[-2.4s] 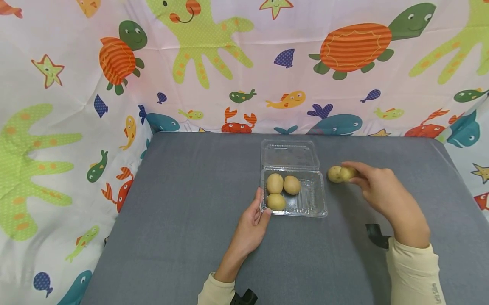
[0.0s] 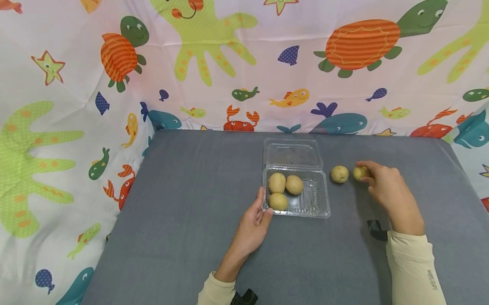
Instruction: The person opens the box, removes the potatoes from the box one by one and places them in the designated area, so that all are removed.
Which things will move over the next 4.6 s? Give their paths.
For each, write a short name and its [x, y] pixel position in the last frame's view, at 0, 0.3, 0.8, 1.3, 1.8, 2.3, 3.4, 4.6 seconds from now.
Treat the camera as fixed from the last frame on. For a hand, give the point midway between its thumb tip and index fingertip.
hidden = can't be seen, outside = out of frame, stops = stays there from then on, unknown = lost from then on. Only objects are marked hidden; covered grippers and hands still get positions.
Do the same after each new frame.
right hand: [359, 172] [358, 172] [358, 174] [358, 173] [361, 170] [358, 168] [324, 179] [292, 198]

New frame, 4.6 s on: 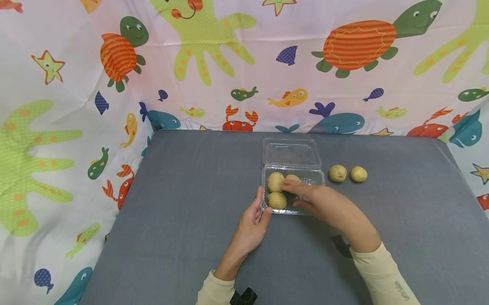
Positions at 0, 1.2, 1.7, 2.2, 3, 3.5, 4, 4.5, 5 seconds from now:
oval yellow potato: [277, 200] [277, 200] [277, 200] [276, 203] [277, 202] [277, 201] [279, 196] [283, 193] [289, 189]
right hand: [290, 197] [279, 202] [277, 202] [278, 202] [278, 203] [282, 200] [288, 195] [292, 194] [298, 187]

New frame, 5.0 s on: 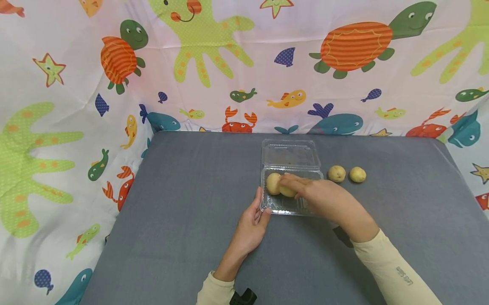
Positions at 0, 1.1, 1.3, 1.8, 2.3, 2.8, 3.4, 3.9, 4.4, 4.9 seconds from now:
oval yellow potato: [288, 189] [309, 179] [311, 177] [320, 174] [326, 171] [338, 168] [355, 163] [365, 163] [376, 165] [380, 167]
right hand: [297, 187] [316, 179] [319, 178] [321, 175] [329, 173] [340, 169] [356, 164] [365, 165] [374, 168] [378, 170]

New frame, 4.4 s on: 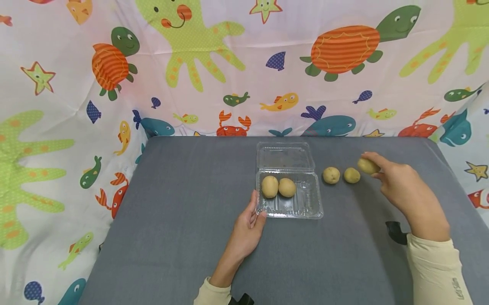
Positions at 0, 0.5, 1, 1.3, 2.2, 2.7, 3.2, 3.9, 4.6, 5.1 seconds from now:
oval yellow potato: [368, 165] [373, 168] [375, 170] [376, 171] [375, 175] [374, 176] [374, 177] stops
right hand: [367, 168] [370, 171] [373, 173] [374, 174] [373, 178] [372, 179] [372, 180] [373, 180] [341, 172] [316, 176]

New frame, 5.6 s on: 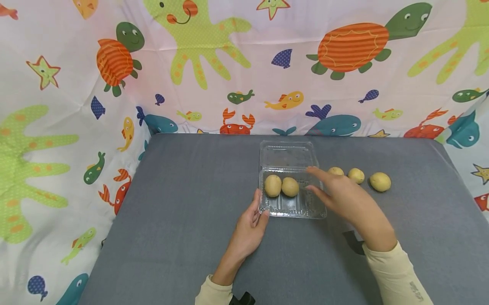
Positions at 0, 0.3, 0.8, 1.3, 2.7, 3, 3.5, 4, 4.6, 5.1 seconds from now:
right hand: [308, 180] [300, 182] [294, 185] [289, 185] [287, 189] stops

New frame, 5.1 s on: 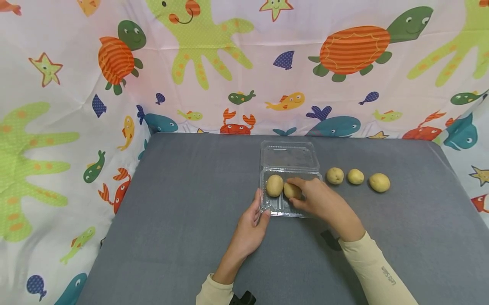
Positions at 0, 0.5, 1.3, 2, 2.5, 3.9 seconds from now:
round tan potato: [292, 190] [296, 187] [308, 181] [326, 176] [336, 174] [351, 187]
right hand: [290, 191] [294, 188] [306, 183] [324, 177] [334, 176] [348, 189]

